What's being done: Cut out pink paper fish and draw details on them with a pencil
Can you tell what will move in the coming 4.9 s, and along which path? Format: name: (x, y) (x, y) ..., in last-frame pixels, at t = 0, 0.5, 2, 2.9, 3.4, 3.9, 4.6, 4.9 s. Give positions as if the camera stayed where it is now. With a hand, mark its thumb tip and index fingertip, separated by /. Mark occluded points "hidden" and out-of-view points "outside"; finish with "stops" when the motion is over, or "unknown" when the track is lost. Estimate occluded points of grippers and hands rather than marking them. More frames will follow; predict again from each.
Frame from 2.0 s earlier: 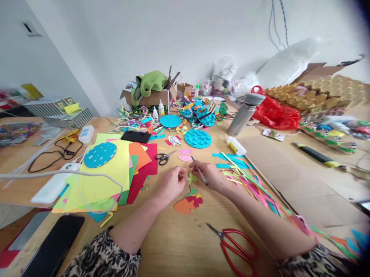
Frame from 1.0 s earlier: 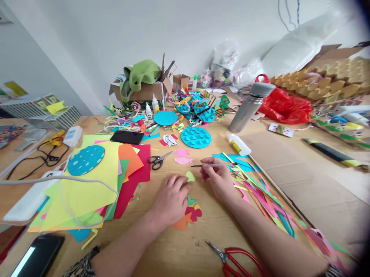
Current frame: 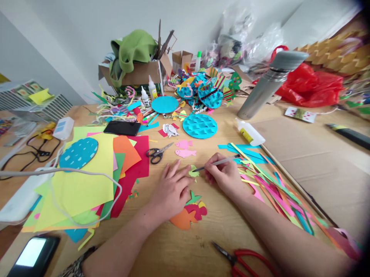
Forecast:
left hand: (184, 187)/(195, 183) (185, 187)/(195, 181) (194, 192)/(198, 183) stops
right hand: (202, 163)/(209, 168) (200, 162)/(206, 168) (203, 157)/(205, 161) (204, 165)/(210, 166) stops

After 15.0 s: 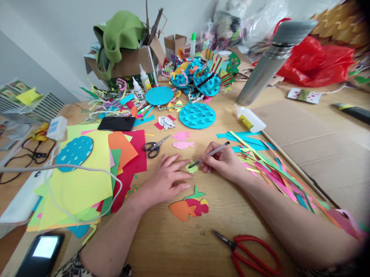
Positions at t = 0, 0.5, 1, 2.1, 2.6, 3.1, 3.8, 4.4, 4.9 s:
gray pen: (209, 155) (209, 155) (209, 156) (217, 151) (216, 151) (213, 149) stops
left hand: (188, 186)/(194, 178) (188, 186)/(194, 178) (188, 186)/(194, 178) (187, 177)/(190, 173) (188, 185)/(192, 177) stops
right hand: (198, 161)/(206, 158) (198, 162)/(206, 158) (199, 163)/(207, 159) (207, 152)/(215, 152) (205, 154)/(213, 154) (203, 149)/(210, 150) (201, 150)/(207, 154) stops

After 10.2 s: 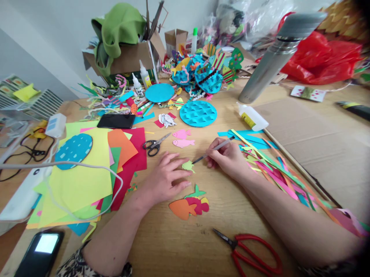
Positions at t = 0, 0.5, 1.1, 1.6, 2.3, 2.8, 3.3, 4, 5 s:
gray pen: (213, 150) (213, 151) (213, 151) (213, 151) (213, 151) (220, 147) (209, 168) (204, 167) (215, 152)
left hand: (187, 182)/(193, 176) (188, 182)/(192, 176) (187, 182)/(193, 176) (187, 182)/(193, 176) (187, 182)/(193, 176) (192, 185)/(193, 168) (175, 167)/(182, 166) (179, 169)/(183, 170) (194, 181)/(193, 173)
right hand: (204, 153)/(211, 153) (205, 154)/(211, 153) (206, 155)/(211, 153) (206, 155)/(211, 154) (207, 155)/(212, 154) (210, 145)/(216, 149) (203, 169)/(196, 174) (200, 169)/(195, 173) (210, 148)/(204, 153)

